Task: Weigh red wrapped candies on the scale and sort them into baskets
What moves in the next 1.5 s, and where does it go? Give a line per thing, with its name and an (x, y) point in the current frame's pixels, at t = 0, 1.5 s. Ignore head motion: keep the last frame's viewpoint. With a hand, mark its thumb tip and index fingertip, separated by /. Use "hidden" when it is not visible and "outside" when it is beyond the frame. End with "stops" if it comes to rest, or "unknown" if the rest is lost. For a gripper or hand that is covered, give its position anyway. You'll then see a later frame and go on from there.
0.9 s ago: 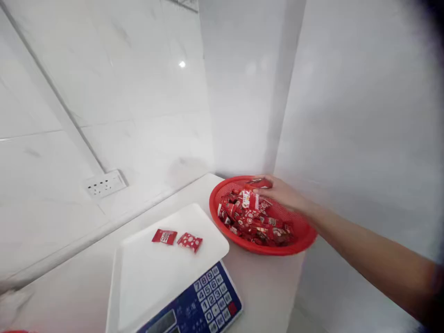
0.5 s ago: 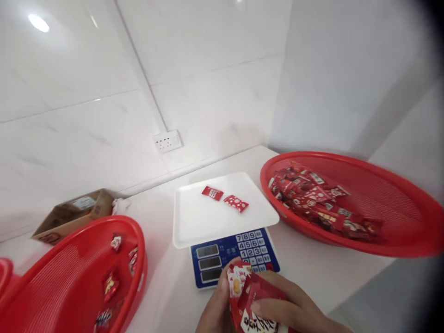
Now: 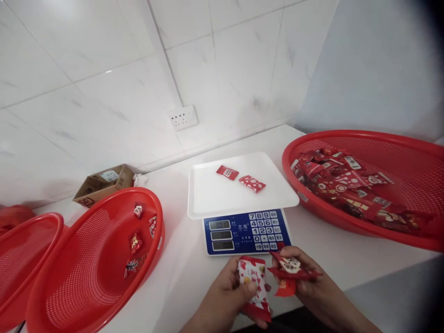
white and red patterned candy: (254, 288) (209, 200)
small orange-red candy: (286, 288) (246, 274)
dark red candy with white emblem: (290, 265) (252, 263)
right hand: (295, 285)/(279, 259) (265, 274)/(249, 255)

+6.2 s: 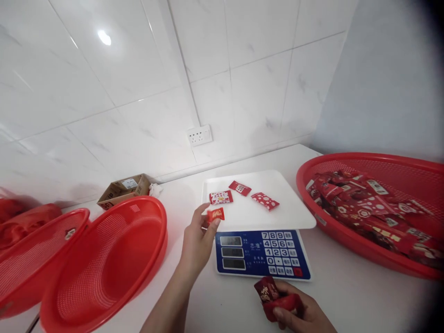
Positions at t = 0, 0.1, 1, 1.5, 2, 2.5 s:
small orange-red candy: (216, 215) (226, 208) stops
dark red candy with white emblem: (266, 291) (268, 292) (240, 197) stops
red candy with cream label: (284, 306) (286, 309) (277, 203) (256, 208) stops
left hand: (216, 220)/(210, 208) (214, 218)/(208, 206) (231, 262)/(237, 262) (229, 269)/(234, 269) outside/(268, 318) outside/(267, 315)
right hand: (272, 305)/(261, 288) (273, 304)/(263, 288) (264, 200)/(259, 190) (277, 221)/(271, 212) (265, 292)/(270, 314) (261, 283)/(269, 305)

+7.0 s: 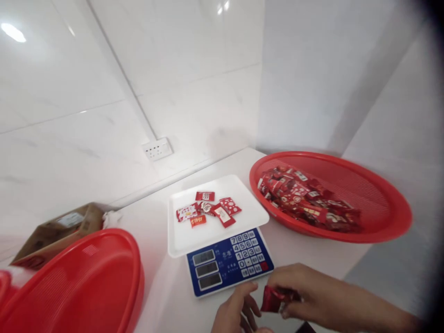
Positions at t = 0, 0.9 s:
dark red wrapped candy: (276, 299) (253, 331)
left hand: outside/(258, 290) outside
right hand: (287, 313)/(279, 312) outside

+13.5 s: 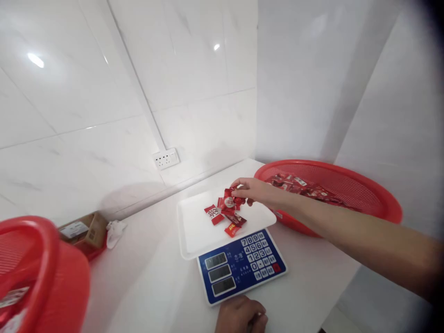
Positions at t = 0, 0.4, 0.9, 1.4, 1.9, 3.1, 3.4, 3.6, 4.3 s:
red wrapped candy: (237, 197) (251, 198) (258, 210) (266, 224) (274, 240) (312, 276) (310, 269) stops
small red candy with gold mark: hidden hidden (310, 182) (267, 197) (242, 211) stops
right hand: (231, 194)/(232, 191) (244, 194)/(245, 191) (300, 185)/(302, 184) (265, 200)/(260, 192) (268, 235)/(267, 234) (307, 264)/(307, 277) (305, 254)/(306, 268) stops

